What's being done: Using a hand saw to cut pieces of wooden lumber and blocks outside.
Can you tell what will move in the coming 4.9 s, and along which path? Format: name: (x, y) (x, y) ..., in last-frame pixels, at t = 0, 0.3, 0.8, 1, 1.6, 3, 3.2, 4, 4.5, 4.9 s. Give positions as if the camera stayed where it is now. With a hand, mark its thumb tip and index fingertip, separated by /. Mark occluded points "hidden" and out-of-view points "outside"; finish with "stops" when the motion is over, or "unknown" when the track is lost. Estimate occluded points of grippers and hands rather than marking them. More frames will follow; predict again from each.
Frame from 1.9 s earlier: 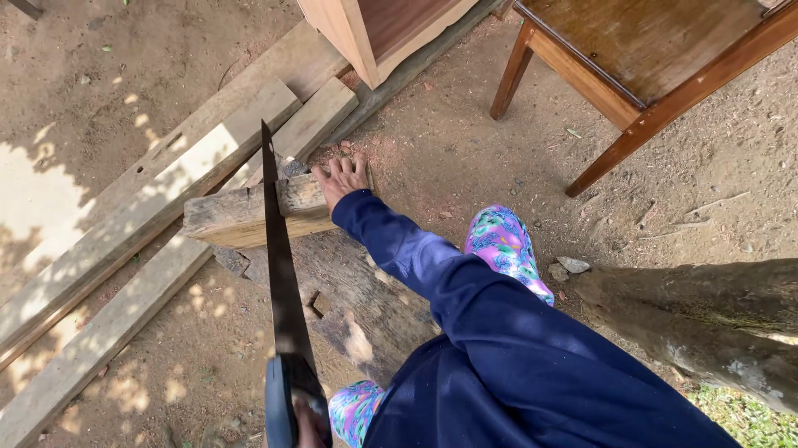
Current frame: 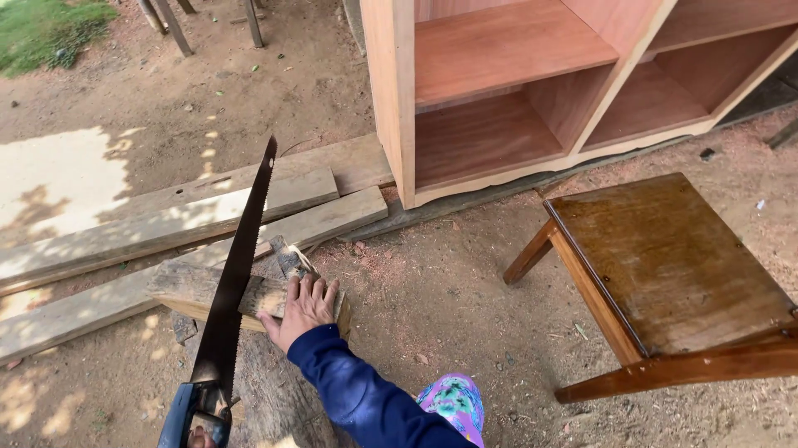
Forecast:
hand saw with dark blue handle: hidden (224, 328) (257, 313) (257, 309) (255, 307) (227, 417) (228, 426) (243, 273) (237, 295) (227, 422)
short weathered wooden block: (247, 299) (242, 304) (243, 307) (253, 303) (264, 302) (265, 309) (258, 310) (262, 299) stops
right hand: (261, 314)/(301, 274) (258, 321)/(297, 280) (276, 303)/(308, 275) (288, 297)/(318, 274) (290, 290)/(321, 276) (297, 288)/(325, 279) (292, 293)/(319, 285) (295, 283)/(319, 276) (283, 323)/(304, 268) (285, 325)/(305, 274)

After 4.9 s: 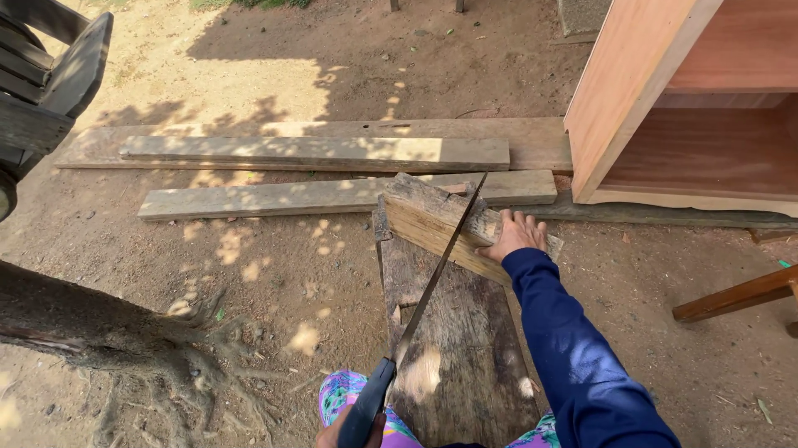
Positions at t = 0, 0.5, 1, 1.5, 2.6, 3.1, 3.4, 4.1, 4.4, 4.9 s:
hand saw with dark blue handle: (416, 316) (477, 194) (447, 263) (449, 249) (475, 200) (434, 289) (470, 206) (432, 283) (436, 273) (471, 190)
left hand: (380, 411)/(373, 397) (452, 247)/(442, 246) (424, 356)/(420, 349) (433, 326)/(416, 325) (456, 262)/(450, 260) (408, 379)/(404, 370) (450, 272)/(441, 272) (408, 373)/(400, 374) (422, 344)/(407, 342) (459, 259)/(452, 254)

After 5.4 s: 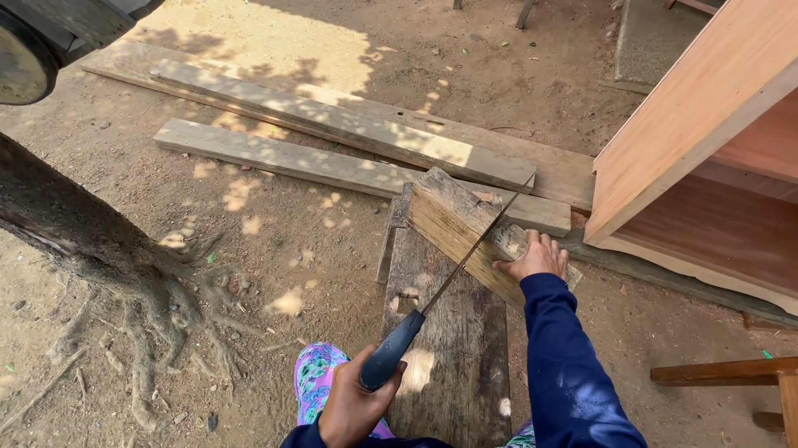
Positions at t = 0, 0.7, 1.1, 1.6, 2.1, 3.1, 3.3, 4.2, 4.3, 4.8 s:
hand saw with dark blue handle: (443, 287) (494, 214) (429, 303) (485, 221) (481, 232) (445, 277) (415, 312) (483, 229) (456, 258) (476, 238)
left hand: (402, 372)/(390, 372) (458, 282)/(454, 277) (382, 392)/(381, 377) (445, 273)/(439, 275) (456, 307)/(451, 309) (392, 362)/(393, 354) (352, 402)/(353, 396) (433, 301)/(427, 297) (394, 343)/(397, 334) (436, 297)/(433, 292)
right hand: (492, 268)/(532, 232) (490, 265)/(527, 231) (489, 268)/(527, 231) (481, 277)/(514, 241) (489, 272)/(517, 238) (492, 260)/(529, 232) stops

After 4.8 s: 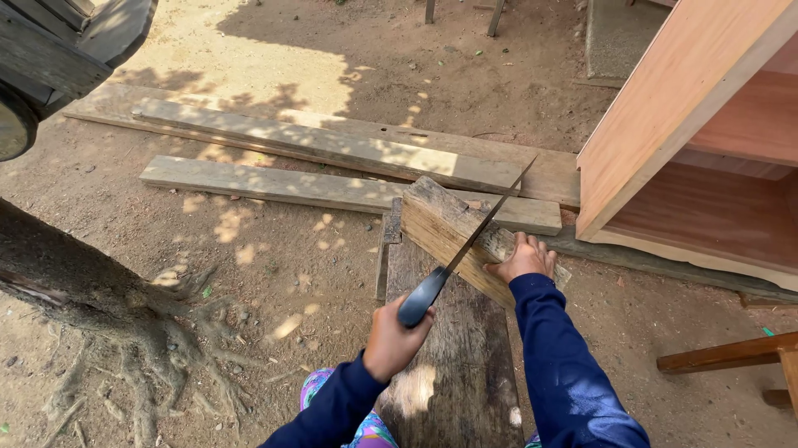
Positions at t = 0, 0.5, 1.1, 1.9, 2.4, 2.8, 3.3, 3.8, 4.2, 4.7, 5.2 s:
hand saw with dark blue handle: (464, 250) (457, 266) (477, 227) (435, 314) (504, 188) (477, 242) (450, 287) (492, 214) (421, 326) (501, 200) (453, 272)
left hand: (431, 315)/(428, 310) (422, 348)/(420, 341) (451, 295)/(448, 291) (387, 418)/(384, 397) (482, 239)/(473, 236) (446, 322)/(446, 318) (413, 381)/(408, 376) (457, 301)/(455, 297) (378, 424)/(376, 413) (473, 250)/(465, 245) (408, 370)/(409, 359)

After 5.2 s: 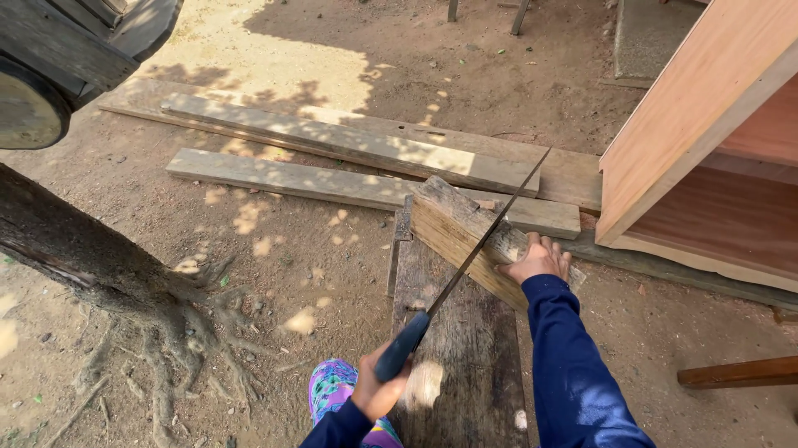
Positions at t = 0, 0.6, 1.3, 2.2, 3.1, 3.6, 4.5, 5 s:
hand saw with dark blue handle: (459, 271) (494, 212) (433, 311) (486, 219) (505, 191) (482, 229) (491, 212) (479, 238)
short weathered wooden block: (490, 245) (485, 243) (479, 243) (477, 247) (481, 243) (477, 243) (476, 240) (469, 266)
left hand: (410, 366)/(411, 355) (464, 276)/(455, 273) (391, 413)/(388, 405) (458, 301)/(453, 299) (479, 256)/(472, 255) (453, 310)/(450, 305) (462, 276)/(458, 271) (437, 319)/(439, 314)
right hand: (496, 271)/(531, 236) (491, 267)/(530, 231) (489, 270)/(521, 232) (486, 272)/(518, 237) (490, 270)/(524, 229) (490, 274)/(520, 235) (489, 268)/(522, 233) (480, 302)/(511, 267)

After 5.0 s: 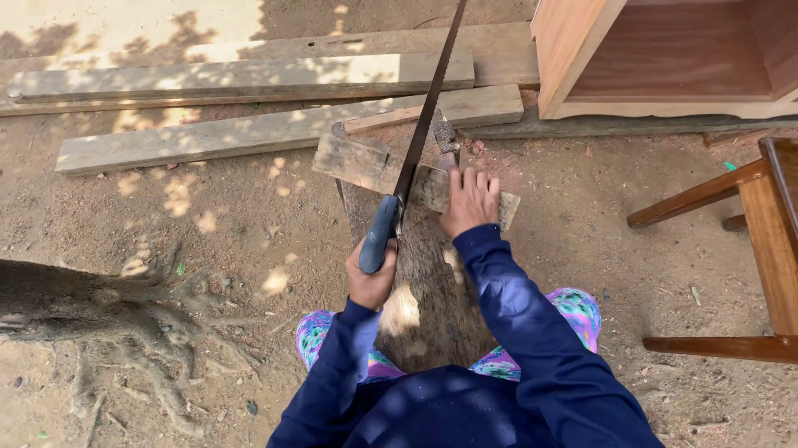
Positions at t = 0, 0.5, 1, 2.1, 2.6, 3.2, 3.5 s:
hand saw with dark blue handle: (414, 152) (412, 209) (386, 286) (401, 223) (418, 169) (396, 248) (430, 170)
short weathered wooden block: (415, 183) (422, 194) (430, 200) (428, 190) (422, 189) (416, 166) (431, 169)
left hand: (393, 247)/(393, 241) (396, 319)/(387, 320) (347, 444)/(338, 435) (366, 332)/(363, 332) (401, 255)/(397, 248) (372, 344)/(364, 318) (412, 254)/(407, 251)
right hand: (436, 216)/(457, 173) (453, 237)/(450, 194) (458, 240)/(454, 197) (453, 236)/(449, 191) (450, 228)/(447, 187) (455, 190)/(461, 146) (468, 192)/(476, 143)

